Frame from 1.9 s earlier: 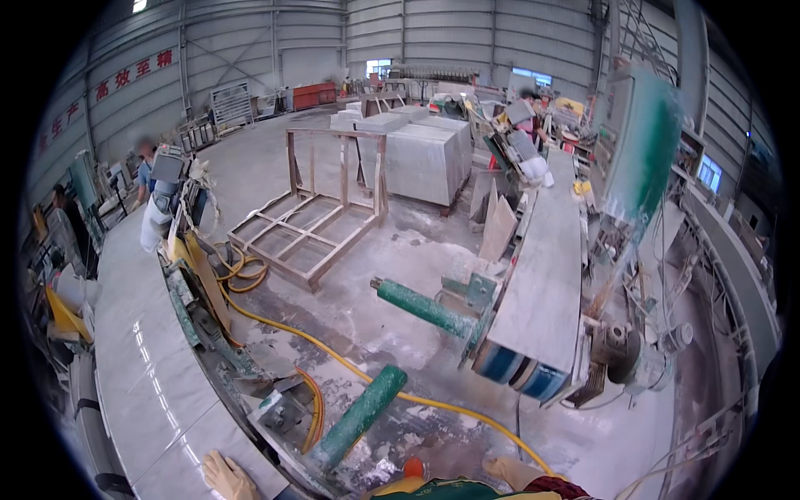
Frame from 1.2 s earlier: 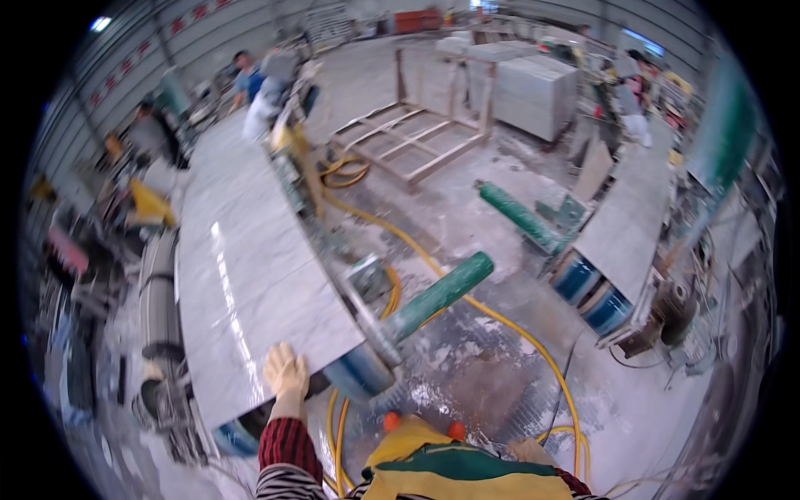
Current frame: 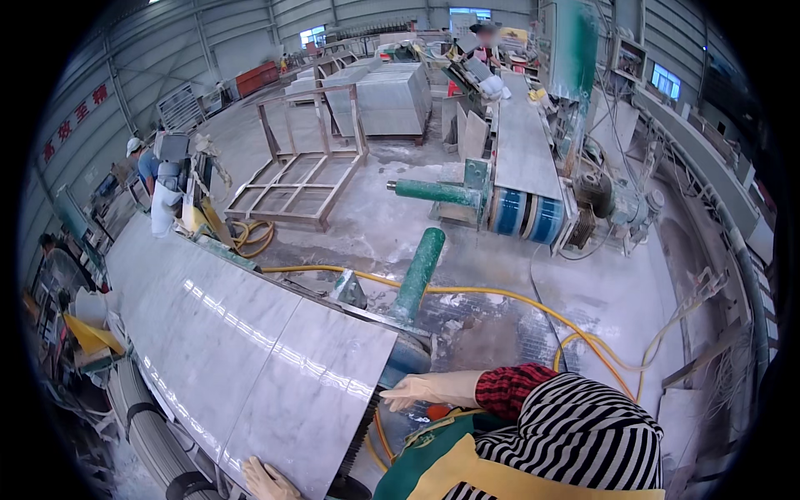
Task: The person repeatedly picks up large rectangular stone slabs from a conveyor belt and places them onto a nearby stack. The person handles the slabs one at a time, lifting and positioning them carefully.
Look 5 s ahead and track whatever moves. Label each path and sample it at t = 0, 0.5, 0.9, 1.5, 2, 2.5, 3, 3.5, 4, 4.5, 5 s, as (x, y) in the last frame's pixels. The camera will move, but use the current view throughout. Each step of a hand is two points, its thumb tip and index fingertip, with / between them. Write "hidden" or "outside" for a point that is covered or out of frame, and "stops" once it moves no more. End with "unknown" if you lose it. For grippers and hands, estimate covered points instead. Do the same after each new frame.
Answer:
left hand: (270, 475)/(254, 461) (270, 468)/(258, 462) (273, 469)/(260, 462) (275, 469)/(262, 462) (276, 470)/(264, 464) (277, 471)/(264, 465) (278, 474)/(266, 467) (278, 476)/(265, 469) (280, 477)/(267, 470) stops
right hand: (381, 394)/(386, 403) (378, 383)/(389, 402) (378, 390)/(390, 409) (382, 398)/(390, 407) (380, 401)/(393, 410) (382, 402)/(396, 410) (381, 406)/(397, 414) (378, 408)/(395, 419) (380, 410)/(390, 414) (383, 413)/(399, 418) (384, 414)/(398, 421)

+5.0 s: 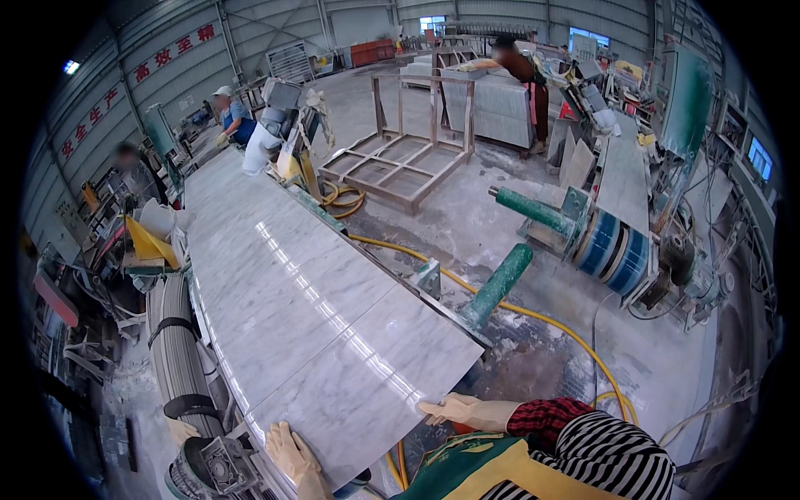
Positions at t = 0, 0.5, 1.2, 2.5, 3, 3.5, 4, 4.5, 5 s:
white-grey marble slab: (366, 377) (366, 377) (369, 380) (363, 382) (407, 364) (510, 266) (561, 317) (586, 301) (591, 295)
left hand: (294, 436)/(284, 425) (297, 437)/(286, 426) (297, 440)/(287, 430) (298, 400)/(281, 397) (338, 428)/(309, 430) (513, 276)/(502, 285) (571, 279)/(550, 292) (572, 266)/(564, 279) (574, 260)/(567, 271)
right hand: (420, 406)/(428, 417) (422, 408)/(425, 412) (424, 410)/(431, 417) (412, 421)/(406, 426) (464, 414)/(456, 408) (601, 250)/(595, 249) (626, 276)/(625, 285) (633, 309)/(626, 312) (626, 315)/(620, 326)

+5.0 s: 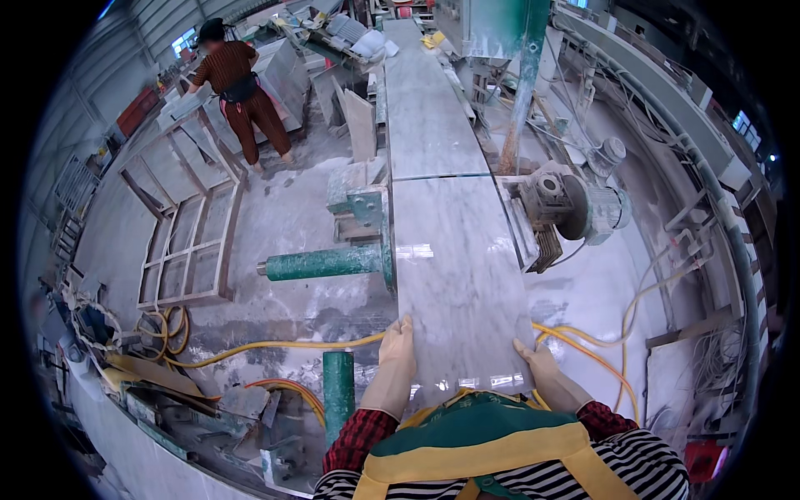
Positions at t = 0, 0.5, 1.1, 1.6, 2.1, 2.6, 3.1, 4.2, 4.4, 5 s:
white-grey marble slab: (458, 282) (456, 271) (458, 262) (456, 259) (460, 260) (460, 272) (457, 263) (456, 263) (453, 258) (451, 250)
left hand: (406, 316)/(408, 320) (411, 309)/(408, 318) (411, 303)/(409, 309) (406, 349)/(412, 361) (416, 355)/(413, 362) (409, 347)/(412, 344) (342, 371)/(339, 366) outside outside outside
right hand: (515, 342)/(514, 343) (515, 336)/(517, 338) (515, 328)/(517, 334) (527, 342)/(528, 359) (523, 335)/(525, 352) (469, 357)/(454, 332) (468, 341)/(449, 318) (475, 330)/(450, 303) (472, 328)/(448, 301) (473, 320)/(449, 295)

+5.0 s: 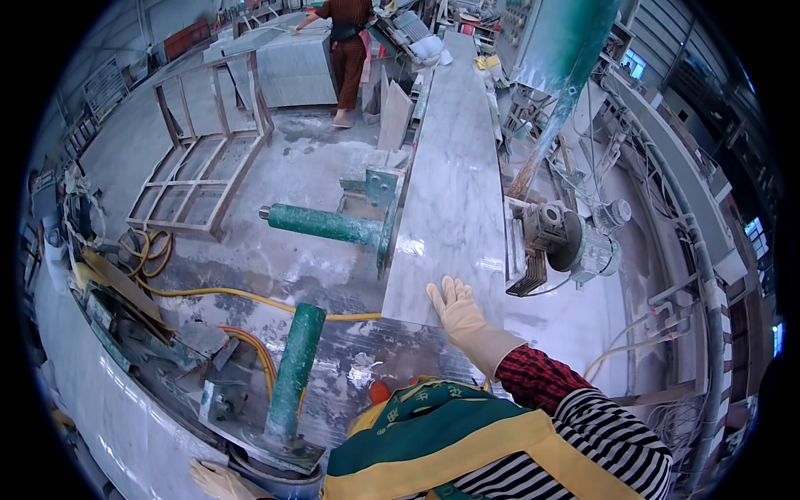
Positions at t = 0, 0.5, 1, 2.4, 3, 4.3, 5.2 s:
white-grey marble slab: (448, 244) (448, 240) (453, 233) (458, 206) stops
left hand: (201, 463)/(190, 461) (204, 464)/(193, 463) (205, 462)/(196, 463) (210, 466)/(202, 467) (214, 465)/(204, 465) (218, 472)/(209, 471) (223, 473)/(213, 471)
right hand: (449, 315)/(434, 285) (450, 311)/(434, 280) (447, 305)/(434, 275) (408, 355)/(393, 335) (463, 379)/(463, 378) (440, 385)/(439, 377) (445, 383)/(441, 376)

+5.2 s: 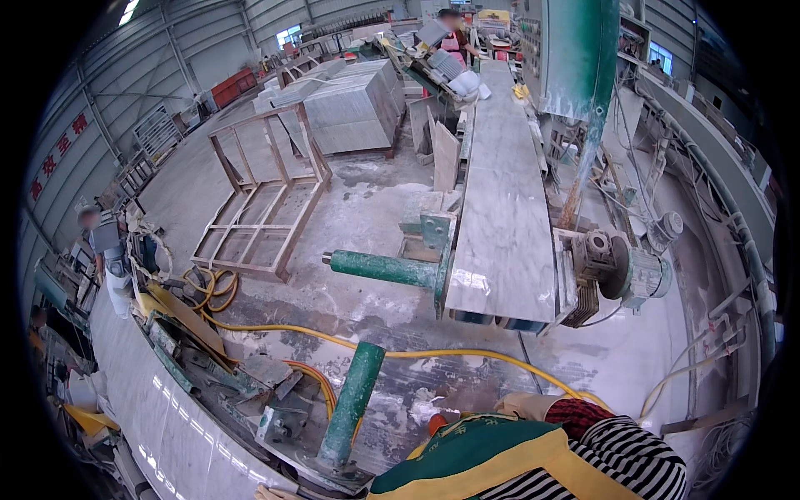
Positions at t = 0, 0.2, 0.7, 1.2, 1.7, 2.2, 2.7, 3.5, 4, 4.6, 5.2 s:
left hand: (271, 488)/(261, 486) (272, 489)/(261, 487) (272, 490)/(263, 488) (274, 490)/(265, 487) (284, 492)/(269, 491) (295, 488)/(271, 489) (295, 485)/(271, 486) outside outside outside outside
right hand: (498, 416)/(496, 410) (498, 416)/(496, 410) (499, 416)/(496, 411) (500, 414)/(497, 408) (490, 417)/(487, 414) (487, 416)/(485, 414) (503, 417)/(501, 414) outside outside outside outside

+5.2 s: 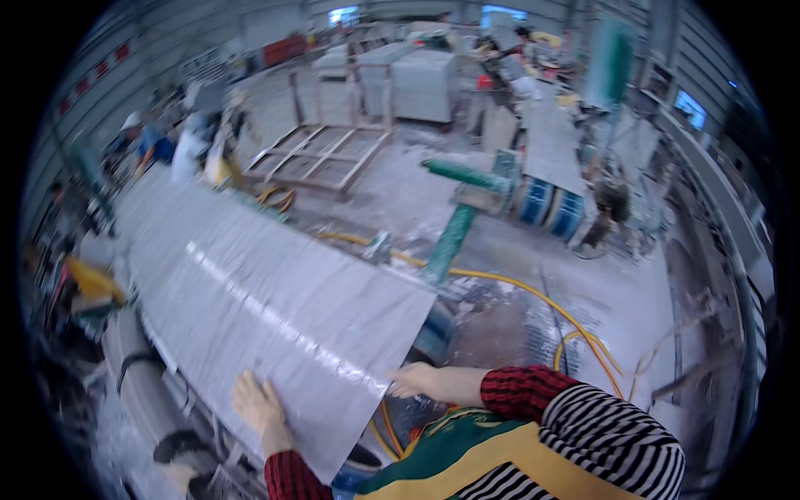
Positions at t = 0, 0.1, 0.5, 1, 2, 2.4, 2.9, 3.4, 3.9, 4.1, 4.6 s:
left hand: (266, 384)/(246, 373) (260, 389)/(243, 378) (254, 393)/(241, 381) (252, 396)/(240, 384) (260, 396)/(248, 387) (262, 397)/(249, 387) (262, 398)/(250, 389) (263, 400)/(252, 391) stops
right hand: (383, 371)/(386, 384) (375, 382)/(379, 390) (371, 376)/(375, 401) (372, 389)/(387, 404) (379, 389)/(392, 403) (381, 389)/(393, 401) (384, 389)/(396, 403) (386, 391)/(398, 405) (389, 394)/(405, 407) stops

